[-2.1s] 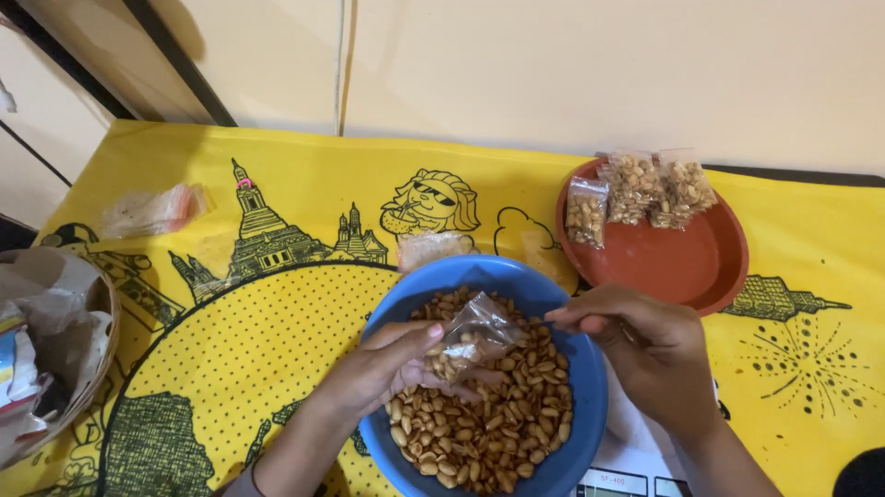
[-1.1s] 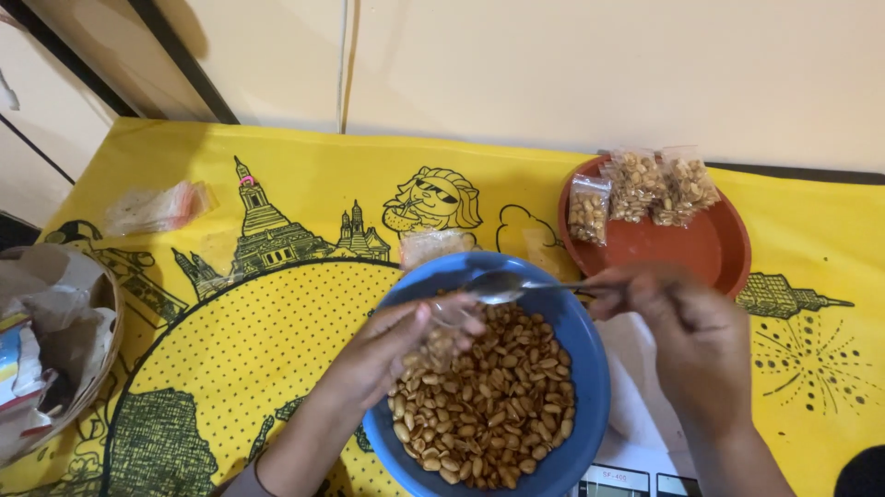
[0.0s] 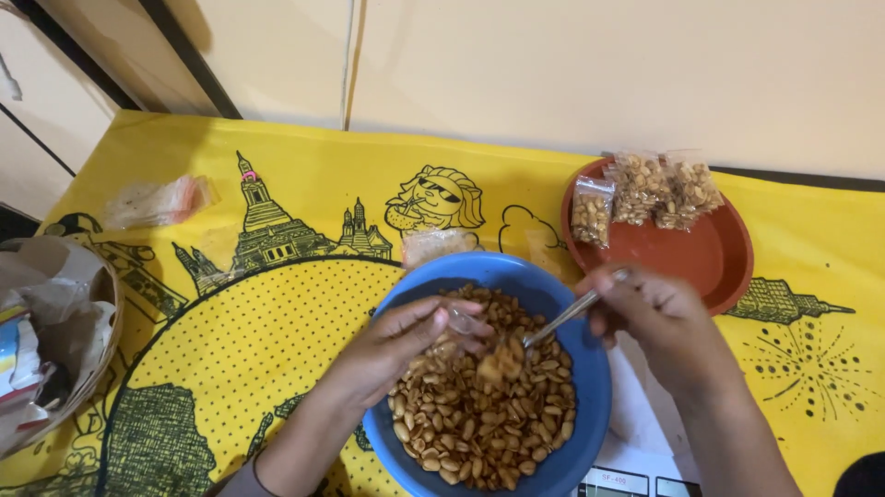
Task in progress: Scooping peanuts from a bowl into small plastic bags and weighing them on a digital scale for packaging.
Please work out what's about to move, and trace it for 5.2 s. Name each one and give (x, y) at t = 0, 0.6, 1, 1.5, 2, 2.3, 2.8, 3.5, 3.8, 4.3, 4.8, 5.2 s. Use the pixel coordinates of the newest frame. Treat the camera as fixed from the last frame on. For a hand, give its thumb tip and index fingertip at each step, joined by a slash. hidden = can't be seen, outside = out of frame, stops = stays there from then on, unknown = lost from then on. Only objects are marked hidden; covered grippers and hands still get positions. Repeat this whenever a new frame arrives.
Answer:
metal spoon: (550, 327) (524, 321) (525, 327) (528, 327) (572, 285) (490, 350) (506, 368) (547, 297) (521, 319) (546, 297) (476, 359) (489, 376)
small clear plastic bag of peanuts: (448, 338) (454, 346) (454, 350) (453, 353) (437, 330) (434, 330) (432, 331) (442, 341) (443, 346) (437, 340) (429, 327) (429, 327)
left hand: (448, 316)/(480, 311) (452, 320)/(480, 328) (445, 326)/(471, 342) (450, 327)/(483, 351) (431, 298)/(469, 290) (428, 291)/(464, 284) (429, 294)/(467, 288) (449, 314)/(483, 322) (452, 315)/(483, 331) (438, 302)/(472, 301) (420, 285)/(454, 277) (423, 287)/(455, 278)
right hand: (599, 282)/(579, 307) (569, 319)/(545, 315) (572, 326)/(548, 320) (580, 321)/(559, 316) (635, 269)/(614, 273) (509, 337)/(494, 342) (519, 333)/(508, 351) (600, 289)/(583, 314) (574, 319)/(553, 311) (622, 286)/(601, 285) (500, 350)/(483, 351) (504, 345)/(494, 357)

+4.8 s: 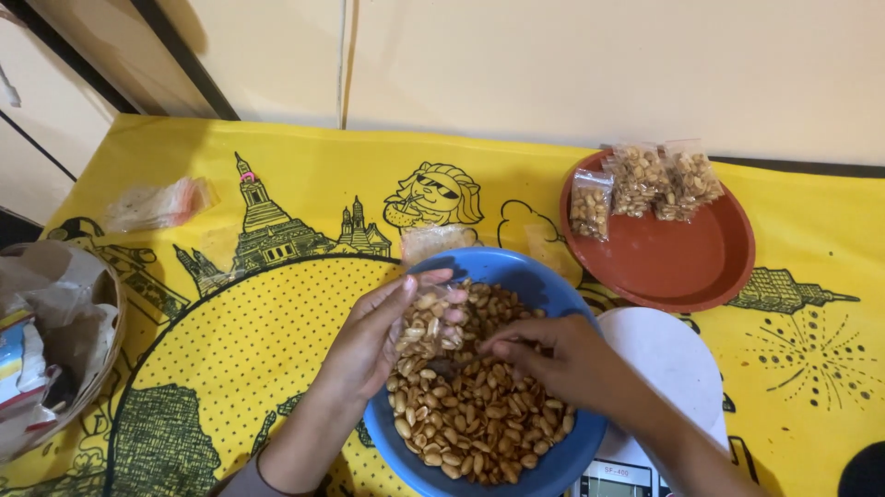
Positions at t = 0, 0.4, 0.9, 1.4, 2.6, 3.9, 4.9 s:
metal spoon: (474, 356) (487, 372) (551, 299) (501, 311) (508, 327) (707, 371) outside
small clear plastic bag of peanuts: (426, 324) (425, 325) (435, 340) (433, 341) (438, 347) (445, 344) (597, 366)
left hand: (416, 283)/(451, 274) (419, 285)/(451, 276) (435, 303)/(472, 306) (435, 292)/(477, 333) (460, 357)/(480, 320) (477, 355)/(484, 340) (748, 435)/(750, 377)
right hand: (498, 346)/(481, 348) (502, 341)/(492, 354) (608, 272)/(583, 290) (557, 312)/(534, 303) (561, 320)/(543, 315) (833, 398)/(799, 377) outside

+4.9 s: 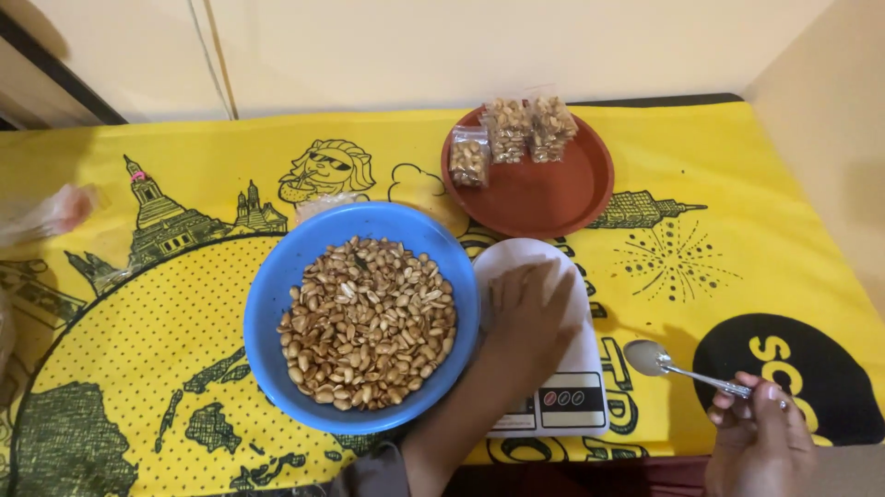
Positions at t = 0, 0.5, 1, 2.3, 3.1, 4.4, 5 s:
metal spoon: (696, 376) (681, 368) (677, 372) (630, 321) (617, 315) (605, 319) (613, 322)
small clear plastic bag of peanuts: (467, 294) (529, 296) (529, 296) (537, 297) (541, 299) stops
right hand: (768, 384)/(745, 378) (752, 375)/(732, 371) (749, 382)/(730, 380) (691, 329)/(663, 326) (673, 319)/(647, 317) (660, 321)/(637, 323) (670, 325)/(651, 326)

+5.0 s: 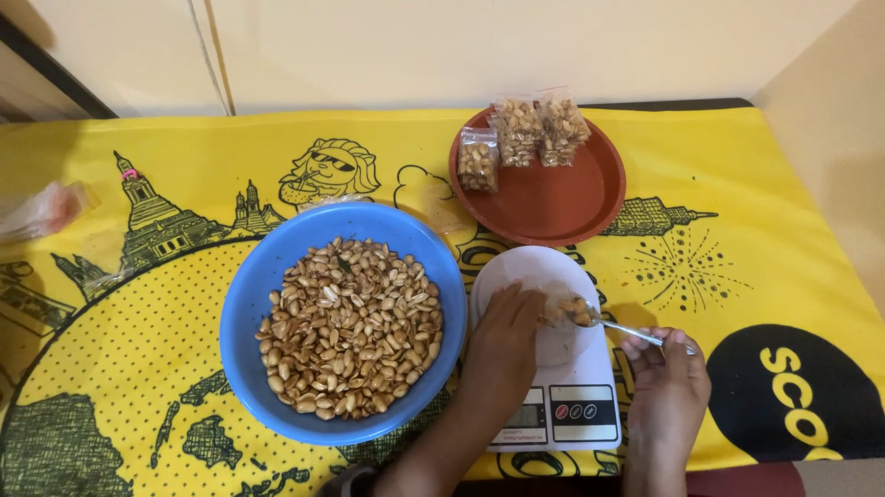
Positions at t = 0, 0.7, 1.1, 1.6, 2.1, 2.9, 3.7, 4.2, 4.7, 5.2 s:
metal spoon: (624, 329) (635, 326) (534, 321) (656, 345) (622, 335) (610, 331) (631, 338) (639, 338) (567, 338) (665, 342)
left hand: (524, 323)/(542, 297) (532, 323)/(546, 297) (543, 335)/(539, 301) (540, 323)/(537, 296) (529, 322)/(537, 301) stops
right hand: (681, 333)/(662, 333) (699, 340)/(677, 342) (588, 364)/(560, 334) (725, 356)/(700, 352) (674, 343)/(651, 337) (666, 335)/(642, 332) (686, 342)/(660, 342) (700, 348)/(677, 346) (620, 352)/(596, 338) (734, 359)/(706, 353)

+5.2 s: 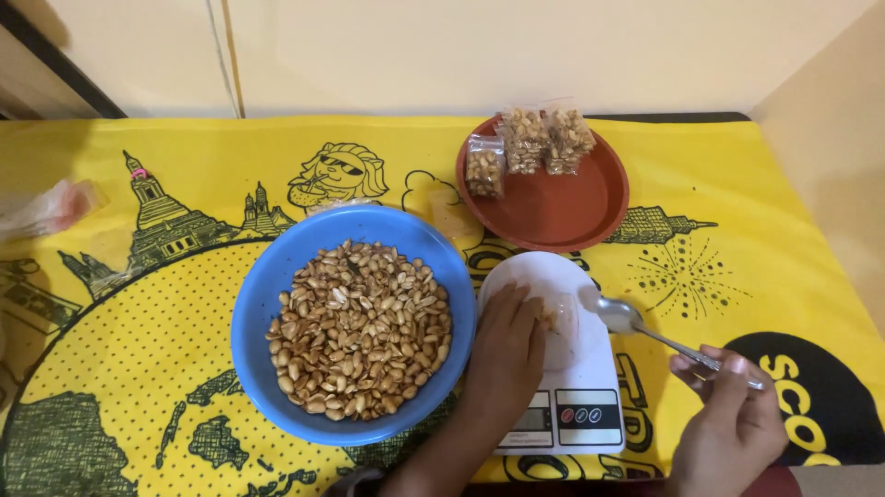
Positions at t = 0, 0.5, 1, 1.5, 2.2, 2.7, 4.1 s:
metal spoon: (669, 344) (620, 338) (616, 336) (610, 335) (611, 337) (616, 335) (639, 331)
left hand: (537, 322)/(540, 303) (532, 325)/(539, 301) (531, 326)/(540, 303) (517, 336)/(538, 304) (535, 327)/(545, 307) stops
right hand: (737, 360)/(710, 355) (675, 343)/(650, 342) (665, 344)/(644, 339) (664, 342)/(638, 338) (668, 339)/(641, 338) (669, 340)/(644, 339) (698, 353)/(676, 342)

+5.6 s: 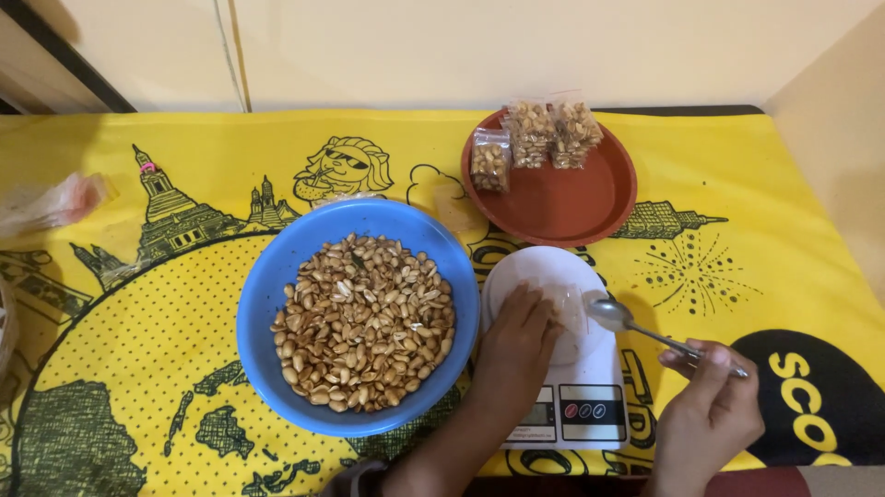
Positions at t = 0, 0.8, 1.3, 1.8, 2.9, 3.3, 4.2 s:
metal spoon: (661, 338) (625, 336) (623, 332) (619, 332) (585, 340) (656, 330) (653, 341)
left hand: (557, 327)/(553, 304) (554, 328)/(554, 307) (554, 332)/(553, 305) (551, 328)/(552, 303) (538, 323)/(553, 299) (551, 322)/(550, 297) (549, 325)/(554, 303)
right hand: (726, 348)/(700, 346) (678, 338)/(659, 339) (680, 332)/(656, 332) (678, 333)/(652, 334) (647, 355)/(614, 343) (711, 354)/(691, 345) (715, 345)/(691, 343)

